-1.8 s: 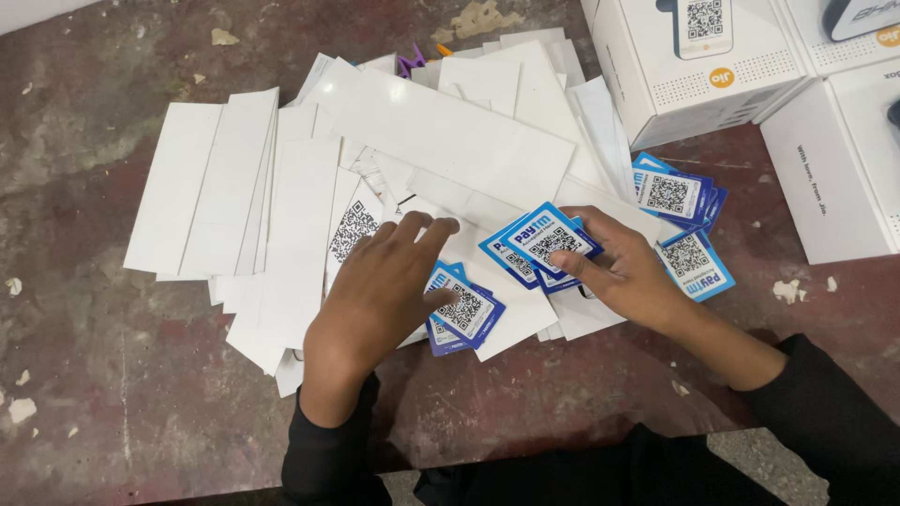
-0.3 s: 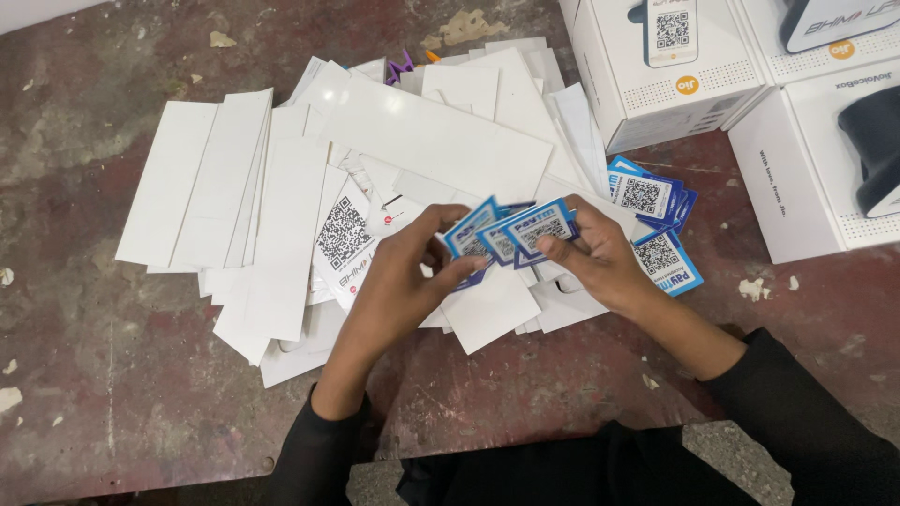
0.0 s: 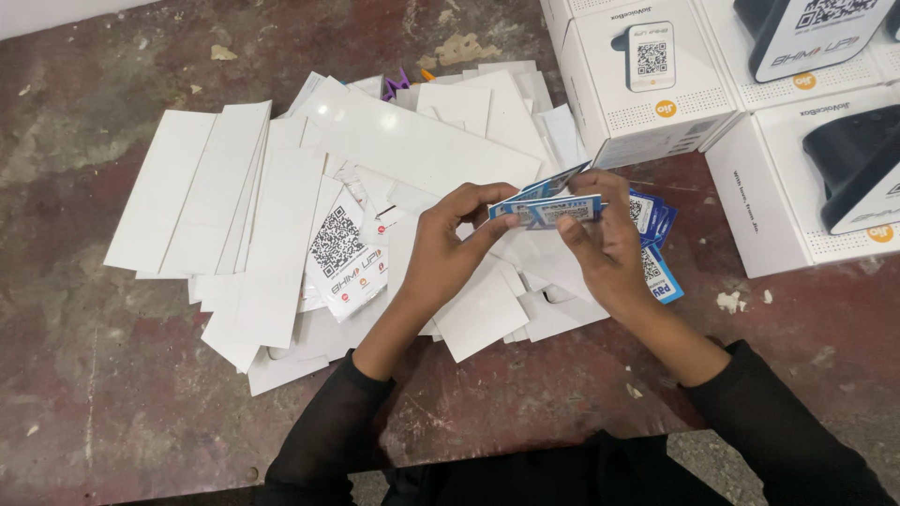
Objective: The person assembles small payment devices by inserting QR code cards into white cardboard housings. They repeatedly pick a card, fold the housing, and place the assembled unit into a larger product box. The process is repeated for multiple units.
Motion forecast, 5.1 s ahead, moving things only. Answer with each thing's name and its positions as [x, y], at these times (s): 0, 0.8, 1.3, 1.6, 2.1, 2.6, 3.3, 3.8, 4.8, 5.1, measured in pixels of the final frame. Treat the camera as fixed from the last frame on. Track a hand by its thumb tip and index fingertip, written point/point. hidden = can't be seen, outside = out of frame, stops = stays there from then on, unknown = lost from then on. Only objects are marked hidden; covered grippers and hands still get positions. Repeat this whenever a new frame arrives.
stack of blue Paytm QR cards: [548, 207] [563, 211] [546, 225] [543, 213] [551, 206] [556, 205] [643, 161] [702, 162] [701, 158] [696, 174]
stack of blue Paytm QR cards: [641, 214] [641, 214] [641, 214] [641, 214] [641, 214] [641, 214] [641, 214] [634, 222] [619, 240] [606, 235]
pile of white sheets and cardboard pieces: [387, 225] [387, 225] [387, 225] [387, 225] [387, 225] [387, 225] [387, 225] [387, 225] [387, 225] [368, 225]
left hand: [515, 224]/[515, 194] [550, 233]/[506, 176] [533, 233]/[532, 203] [530, 230]/[528, 197] [535, 225]/[536, 198] [548, 234]/[553, 178] [581, 248]/[582, 209] [672, 227]/[681, 183] [631, 287]/[637, 199] [593, 276]/[592, 189]
right hand: [562, 220]/[568, 196] [556, 226]/[565, 195] [547, 236]/[541, 194] [550, 233]/[546, 200] [551, 224]/[572, 179] [544, 248]/[563, 177] [623, 209]/[694, 122] [690, 201]/[732, 148] [658, 209]/[667, 173] [590, 270]/[601, 207]

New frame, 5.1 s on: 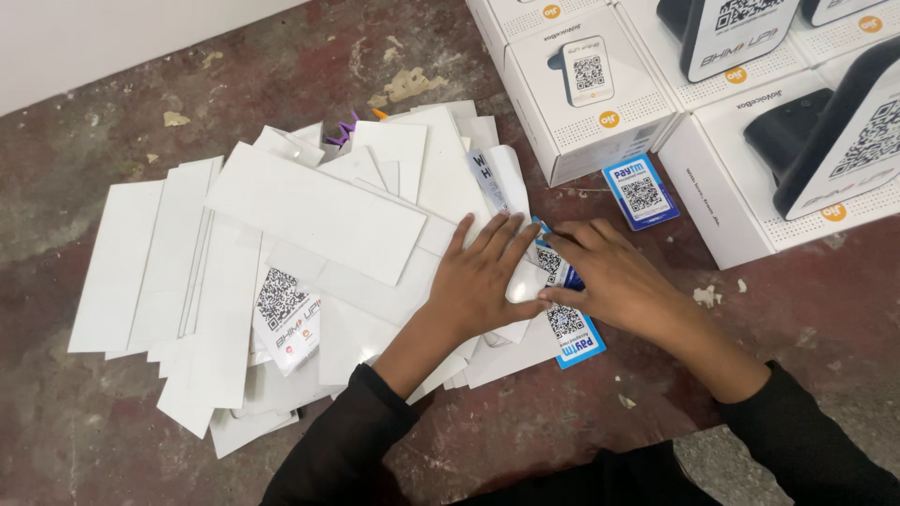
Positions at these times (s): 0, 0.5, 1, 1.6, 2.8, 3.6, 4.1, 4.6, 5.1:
stack of blue Paytm QR cards: [554, 263] [550, 258] [562, 247] [542, 271] [552, 280] [536, 270] [547, 273] [547, 277] [610, 203]
pile of white sheets and cardboard pieces: [321, 278] [307, 276] [303, 273] [300, 287] stops
left hand: [547, 304]/[534, 220] [491, 285]/[504, 237] [491, 280]/[501, 241] [536, 309]/[524, 234] [539, 311]/[537, 244] [519, 273]/[531, 233] [550, 295]/[547, 236] [552, 305]/[547, 233] [564, 313]/[555, 243]
right hand: [544, 298]/[548, 236] [556, 290]/[551, 227] [557, 276]/[571, 223] [549, 312]/[549, 245] [562, 327]/[544, 255] [529, 303]/[547, 236] [544, 300]/[550, 249] [549, 306]/[550, 245] [579, 236]/[633, 174]

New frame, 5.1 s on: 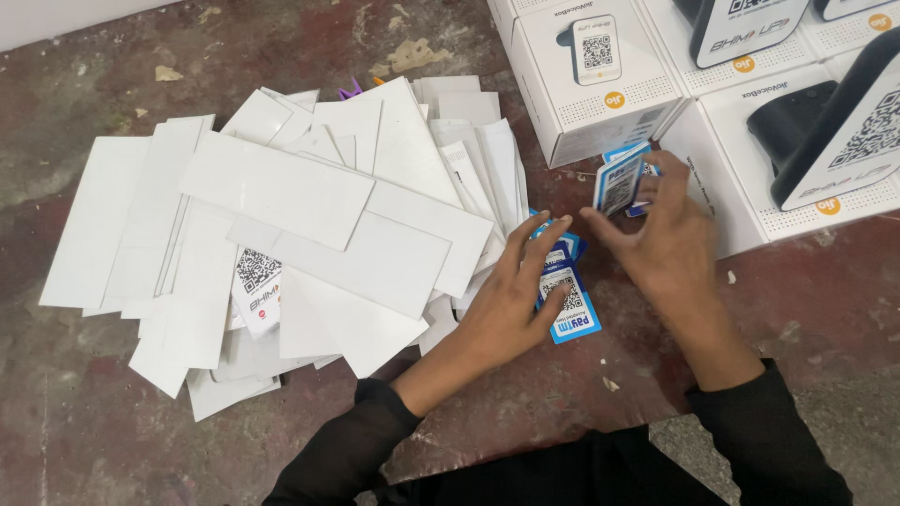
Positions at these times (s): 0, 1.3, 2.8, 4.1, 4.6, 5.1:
stack of blue Paytm QR cards: [620, 180] [634, 166] [645, 179] stops
stack of blue Paytm QR cards: [567, 305] [567, 305] [561, 263] [516, 232] stops
small bunch of blue Paytm QR cards: [558, 243] [558, 243] [558, 243] [550, 275] [561, 259] [552, 268]
left hand: [566, 289]/[562, 216] [554, 286]/[559, 228] [562, 275]/[545, 248] [504, 247]/[505, 223] stops
right hand: [586, 214]/[646, 152] [609, 195]/[647, 158] [578, 277]/[580, 251] [550, 297]/[550, 226] [559, 285]/[574, 219] [550, 294]/[556, 235]

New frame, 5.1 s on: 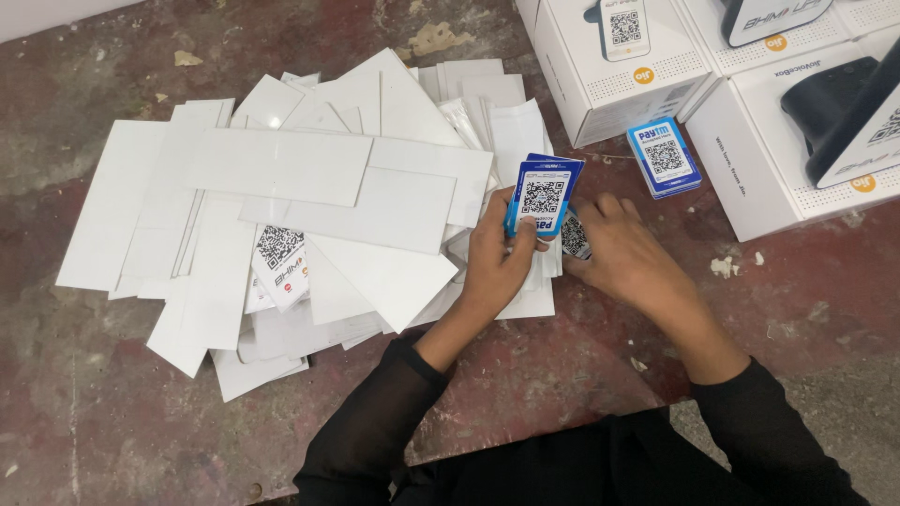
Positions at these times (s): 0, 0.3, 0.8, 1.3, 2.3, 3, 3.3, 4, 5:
stack of blue Paytm QR cards: [543, 197] [543, 192] [534, 187] [559, 187] [613, 222] [603, 214] [610, 216] [658, 147] [652, 124]
small bunch of blue Paytm QR cards: [575, 235] [576, 230] [579, 226] [629, 233] hidden hidden hidden hidden hidden
left hand: [532, 215]/[533, 190] [531, 216]/[524, 181] [521, 208]/[516, 180] [538, 206]/[543, 182] [594, 234]/[597, 169] [584, 220]/[605, 193] [587, 218]/[592, 166] [606, 211]/[594, 153] [605, 215]/[596, 162]
right hand: [570, 265]/[576, 207] [571, 269]/[593, 216] [582, 268]/[589, 211] [669, 256]/[657, 220] [621, 231]/[623, 205] [615, 228]/[615, 200] [612, 242]/[616, 187] [637, 179]/[690, 129] [632, 147]/[677, 110]

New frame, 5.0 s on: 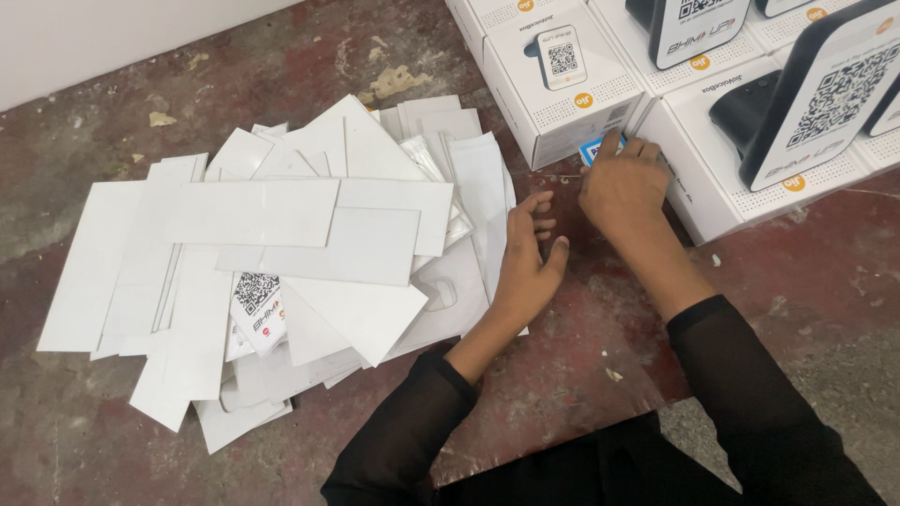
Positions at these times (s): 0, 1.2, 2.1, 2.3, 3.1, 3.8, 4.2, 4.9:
stack of blue Paytm QR cards: [602, 150] [610, 168] stops
stack of long white cardboard strips: [246, 212] [246, 212] [246, 212] [246, 212] [282, 192] [319, 201] [347, 192] [372, 165]
left hand: [562, 241]/[547, 192] [567, 243]/[551, 193] [567, 251]/[565, 181] [490, 237]/[475, 171] [351, 235]/[325, 177] [324, 255]/[265, 194] [315, 239]/[257, 197] [297, 222]/[222, 166]
right hand: [585, 173]/[621, 137] [640, 221]/[627, 203] [576, 220]/[568, 199] [490, 208]/[475, 184] [357, 262]/[352, 184] [378, 241]/[380, 192] [392, 242]/[372, 155] [378, 226]/[353, 118]

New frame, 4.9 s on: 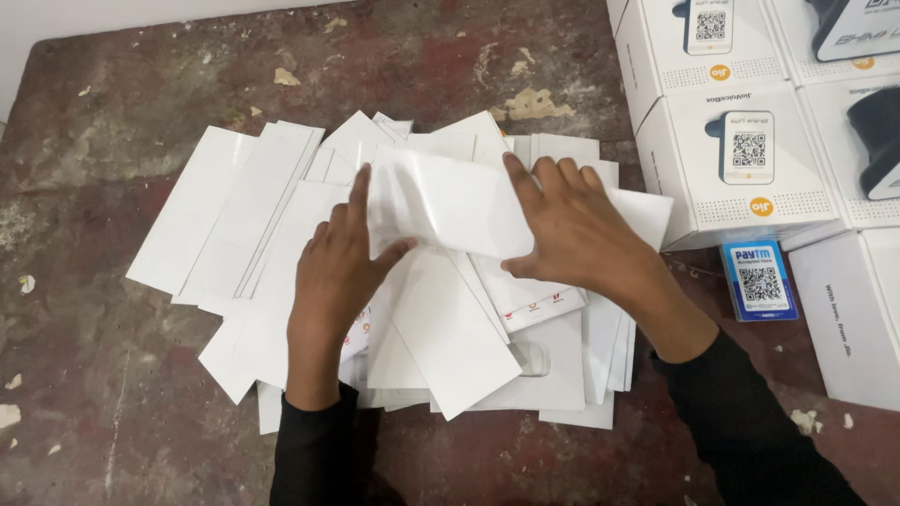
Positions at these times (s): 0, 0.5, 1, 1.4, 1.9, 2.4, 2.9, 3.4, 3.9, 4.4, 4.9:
stack of long white cardboard strips: [513, 208] [533, 101] [440, 125] [463, 123] [453, 114] [421, 129] [590, 58] outside outside stops
left hand: [418, 247]/[359, 170] [484, 255]/[478, 186] [463, 246]/[454, 181] [484, 241]/[470, 226] [488, 236]/[481, 216] [487, 234]/[479, 206] [547, 261]/[561, 234] [681, 181]/[699, 126] [677, 178]/[700, 121] stops
right hand: [504, 278]/[514, 156] [496, 240]/[563, 92] [472, 275]/[507, 146] [477, 281]/[499, 149] [487, 277]/[508, 154] [481, 280]/[503, 158] [579, 130]/[628, 49] [658, 12]/outside outside outside [635, 8]/outside

